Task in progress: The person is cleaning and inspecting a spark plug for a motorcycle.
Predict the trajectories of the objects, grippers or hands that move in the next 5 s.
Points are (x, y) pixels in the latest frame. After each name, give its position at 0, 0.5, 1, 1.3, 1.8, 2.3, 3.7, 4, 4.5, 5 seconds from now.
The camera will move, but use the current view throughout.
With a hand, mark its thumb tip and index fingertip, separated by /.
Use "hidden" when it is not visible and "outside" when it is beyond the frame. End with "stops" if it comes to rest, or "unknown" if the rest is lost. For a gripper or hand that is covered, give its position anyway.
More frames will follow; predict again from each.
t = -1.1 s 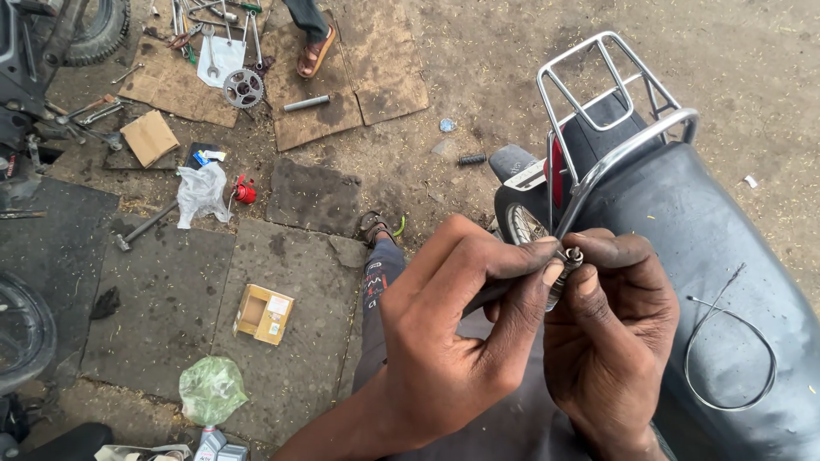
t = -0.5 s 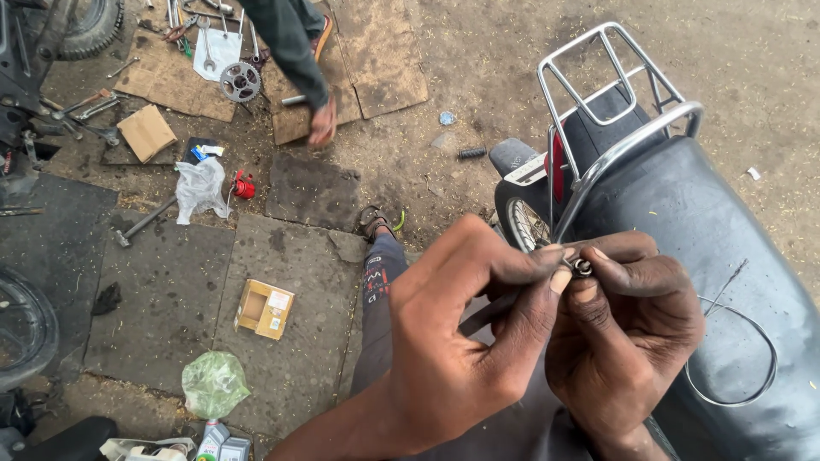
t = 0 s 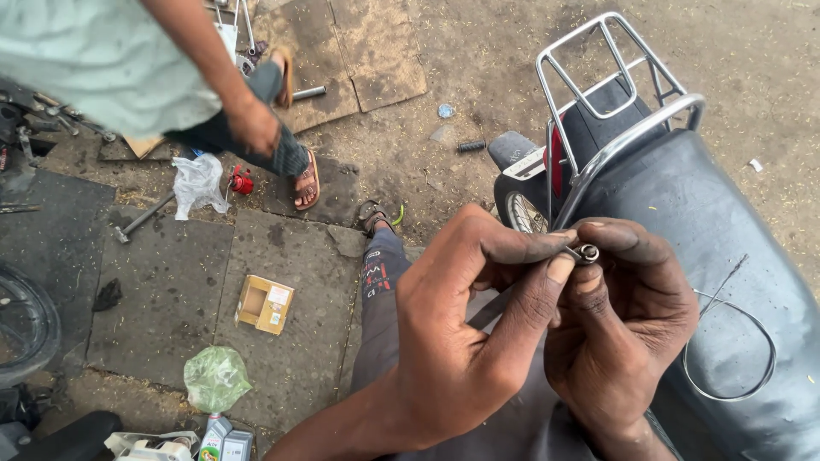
spark plug: (588, 255) (593, 267) (589, 273) (590, 273) (572, 277) (581, 270) (645, 333) (638, 340) (621, 338) (619, 330)
thin flat metal blade: (495, 309) (503, 323) (447, 446) (460, 451) (477, 437) (497, 411) hidden hidden hidden hidden
left hand: (558, 263)/(548, 257) (560, 270)/(553, 268) (565, 267)/(556, 267) (569, 277)/(553, 277) (554, 267)/(540, 266) (548, 259)/(539, 256) (602, 325)/(609, 304) (608, 329)/(615, 313) (592, 329)/(595, 309) (583, 313)/(603, 316)
right hand: (592, 263)/(595, 247) (587, 269)/(597, 267) (579, 275)/(602, 283) (580, 274)/(599, 286) (570, 281)/(588, 288) (571, 279)/(593, 290) (695, 312)/(656, 307) (676, 327)/(658, 316) (655, 321)/(644, 321) (636, 332)/(639, 337)

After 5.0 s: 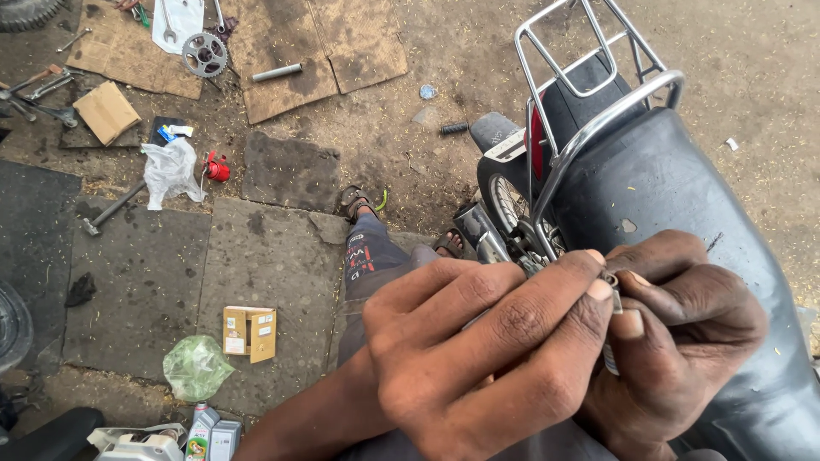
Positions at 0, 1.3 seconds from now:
left hand: (580, 298)/(601, 301) (577, 320)/(588, 309)

